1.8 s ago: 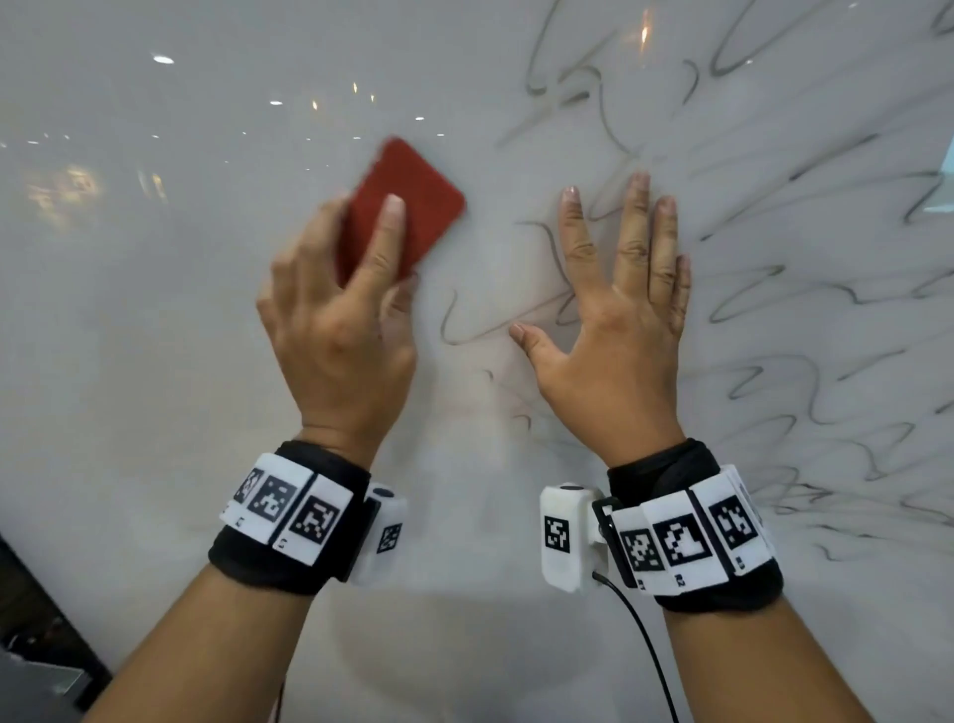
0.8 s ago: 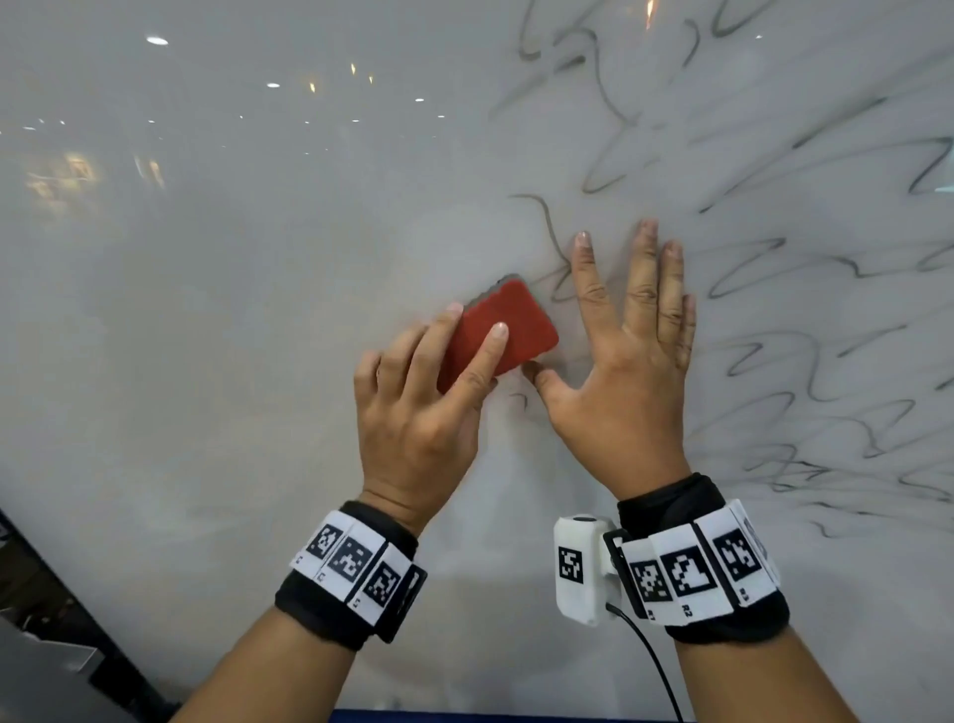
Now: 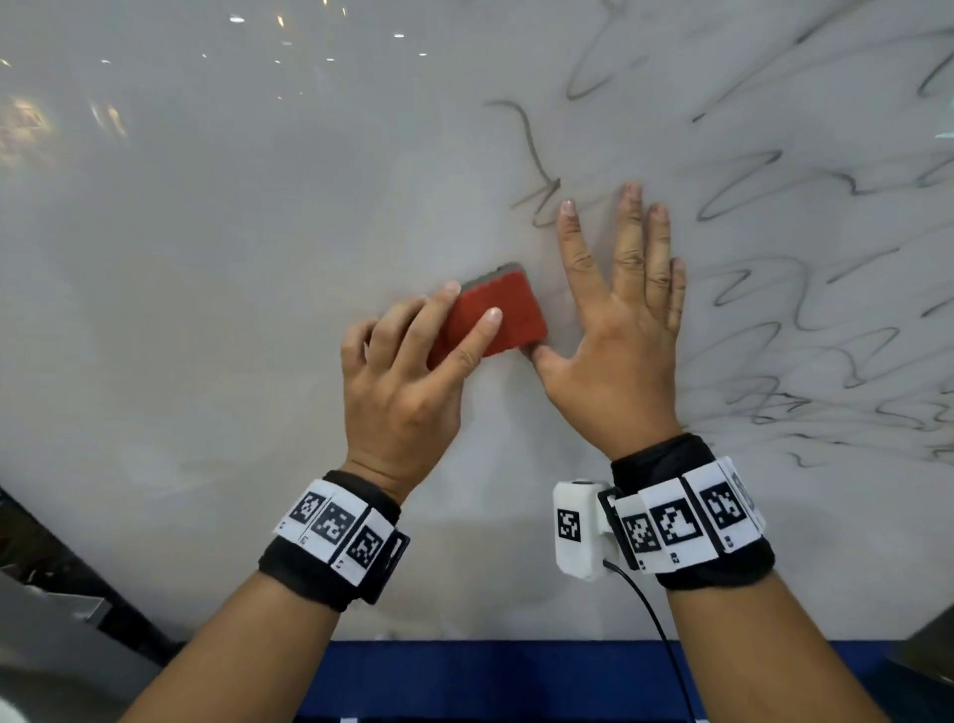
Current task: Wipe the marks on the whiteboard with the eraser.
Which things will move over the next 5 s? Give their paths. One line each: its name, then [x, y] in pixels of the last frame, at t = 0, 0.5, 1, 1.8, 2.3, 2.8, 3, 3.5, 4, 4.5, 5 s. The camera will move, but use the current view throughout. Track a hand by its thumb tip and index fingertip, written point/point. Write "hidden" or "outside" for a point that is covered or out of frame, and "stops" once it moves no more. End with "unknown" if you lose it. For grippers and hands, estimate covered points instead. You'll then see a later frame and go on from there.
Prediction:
red whiteboard eraser: [477, 323] [444, 299] [476, 310] [543, 354] [548, 363] [589, 349] [550, 366] [606, 336] [607, 309] [537, 301] [584, 246]
left hand: [459, 340]/[487, 305] [433, 332]/[443, 280] [457, 341]/[478, 296] [502, 402]/[468, 297] [505, 397]/[437, 301] [497, 395]/[438, 304] [499, 393]/[439, 306] [501, 394]/[441, 316] [525, 377]/[430, 253] [530, 372]/[431, 257] [499, 356]/[424, 250]
right hand: [527, 339]/[576, 205] [544, 377]/[588, 253] [546, 400]/[590, 269] [537, 393]/[584, 342] [530, 402]/[591, 373] [550, 385]/[617, 368] [520, 400]/[585, 382] [563, 376]/[627, 367] [545, 350]/[621, 305] [520, 348]/[559, 290] [546, 298]/[599, 240]

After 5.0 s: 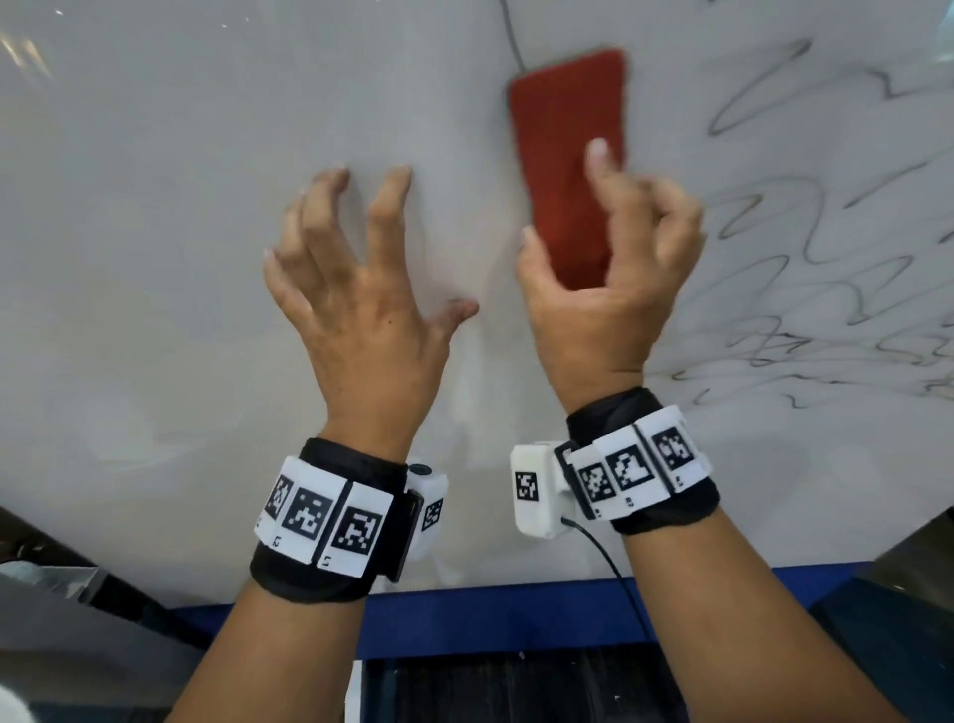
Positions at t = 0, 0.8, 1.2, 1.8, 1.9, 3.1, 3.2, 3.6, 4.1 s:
red whiteboard eraser: [574, 167] [583, 172] [495, 176] [488, 48] [457, 4] [531, 43] [521, 15] outside outside
left hand: [481, 302]/[387, 178] [439, 275]/[379, 172] [523, 233]/[452, 139] [451, 159]/[443, 29] [422, 136]/outside [469, 133]/outside [460, 116]/outside [417, 64]/outside [441, 16]/outside
right hand: [532, 233]/[592, 158] [517, 239]/[590, 182] [551, 265]/[522, 209] [519, 246]/[642, 92] [517, 249]/[641, 94] [530, 203]/[658, 42] [529, 204]/[657, 39] [540, 137]/outside [533, 118]/outside

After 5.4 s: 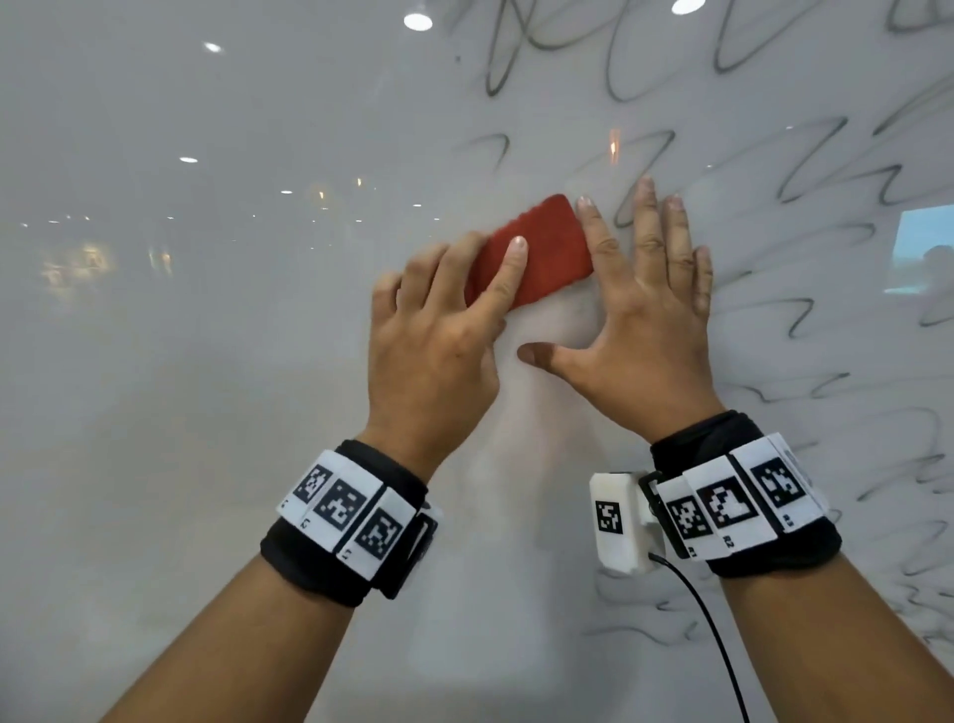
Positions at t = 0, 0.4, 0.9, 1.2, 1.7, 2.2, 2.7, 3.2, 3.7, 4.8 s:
red whiteboard eraser: [520, 259] [508, 225] [466, 140] [466, 128] [450, 45] [525, 23] outside [587, 121] outside [620, 62]
left hand: [483, 322]/[508, 242] [474, 295]/[495, 212] [454, 233]/[442, 130] [450, 218]/[441, 120] [465, 141]/[434, 38] [504, 121]/[495, 10] [471, 61]/outside [551, 166]/[599, 64] [560, 171]/[480, 85] [551, 218]/[494, 137]
right hand: [516, 349]/[591, 196] [516, 346]/[593, 196] [518, 285]/[596, 127] [522, 290]/[606, 130] [522, 291]/[604, 132] [523, 293]/[602, 137] [525, 298]/[598, 145] [618, 178]/[623, 105] [605, 93]/[644, 27] [652, 136]/[665, 71]

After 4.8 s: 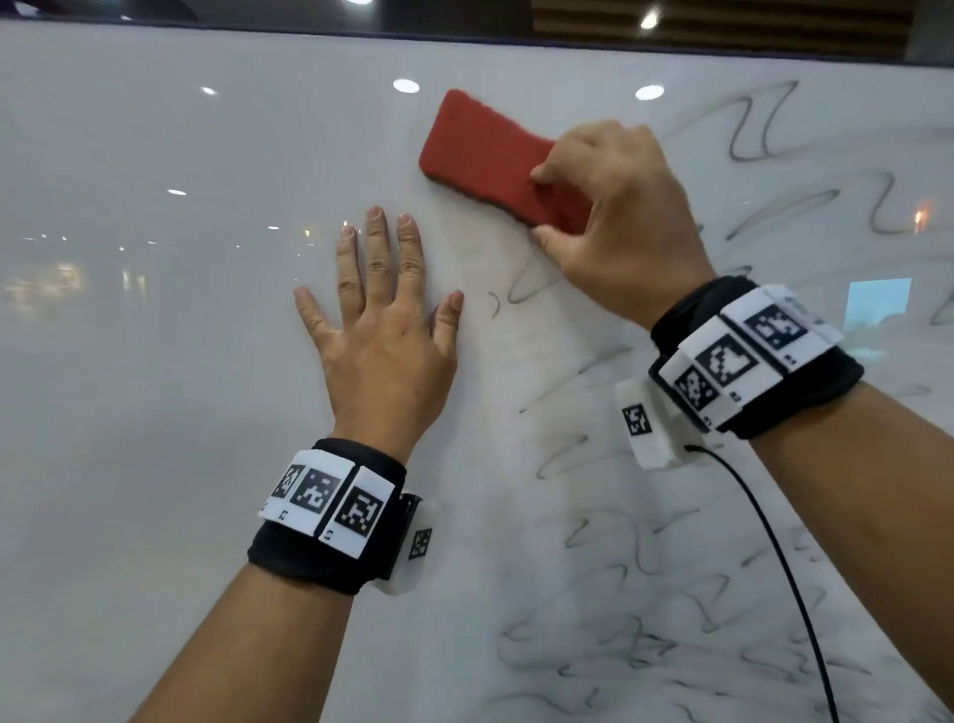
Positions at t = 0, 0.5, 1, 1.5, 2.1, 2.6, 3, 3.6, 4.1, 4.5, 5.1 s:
red whiteboard eraser: [507, 165] [514, 183] [497, 249] [438, 347] [517, 330] [511, 398] [506, 433] [544, 437] [505, 473] [535, 478] [530, 533]
left hand: [450, 291]/[400, 218] [438, 345]/[386, 275] [428, 356]/[383, 285] [390, 402]/[355, 337] [392, 411]/[350, 347] [395, 423]/[350, 362] [405, 448]/[356, 390] [414, 467]/[363, 415] [543, 503]/[466, 433] [507, 528]/[513, 449] [493, 562]/[527, 498]
right hand: [537, 227]/[546, 176] [521, 264]/[545, 216] [497, 326]/[523, 288] [450, 418]/[470, 386] [503, 398]/[536, 368] [490, 468]/[523, 439] [495, 500]/[524, 476] [541, 503]/[567, 479] [528, 548]/[522, 538] [568, 556]/[632, 479] [565, 604]/[634, 507]

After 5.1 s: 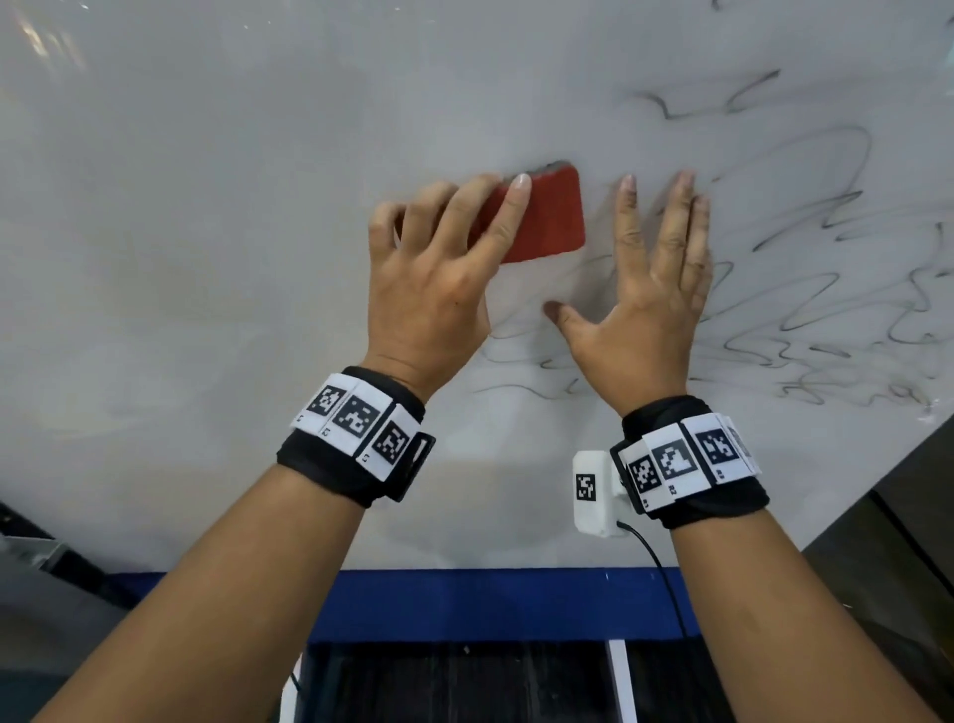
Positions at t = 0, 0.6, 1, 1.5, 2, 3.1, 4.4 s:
red whiteboard eraser: [510, 218] [514, 253] [508, 304] [483, 374] [487, 364] [512, 357] [606, 361]
left hand: [469, 256]/[505, 171] [484, 288]/[525, 211] [478, 335]/[502, 268] [457, 388]/[496, 341] [464, 378]/[502, 333] [467, 386]/[443, 282] [514, 359]/[446, 297]
right hand: [550, 300]/[638, 183] [548, 311]/[640, 194] [554, 315]/[638, 204] [607, 338]/[632, 225] [604, 335]/[631, 232] [492, 399]/[544, 379] [587, 395]/[639, 370]

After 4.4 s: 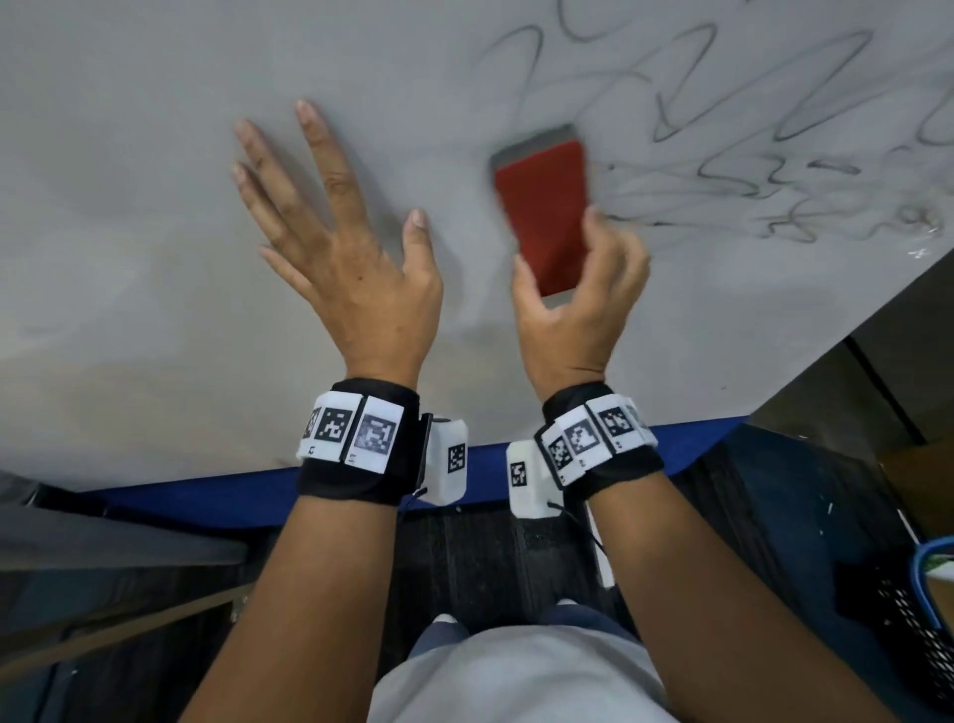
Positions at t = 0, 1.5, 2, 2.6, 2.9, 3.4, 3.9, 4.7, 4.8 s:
red whiteboard eraser: [547, 212] [612, 225] [623, 221] [682, 222] [732, 226] [710, 232] [812, 217] [925, 209] [916, 213]
left hand: [419, 219]/[303, 133] [504, 212]/[401, 165] [511, 218]/[407, 169] [553, 199]/[440, 172] [589, 204]/[477, 177] [594, 208]/[493, 182] [631, 211]/[527, 191] [710, 230]/[595, 202] [714, 230]/[603, 198]
right hand: [524, 258]/[589, 220] [583, 267]/[652, 229] [589, 262]/[653, 236] [631, 258]/[701, 230] [673, 257]/[744, 237] [686, 270]/[744, 239] [753, 251]/[817, 233] [855, 239]/[922, 222] [845, 241]/[910, 226]

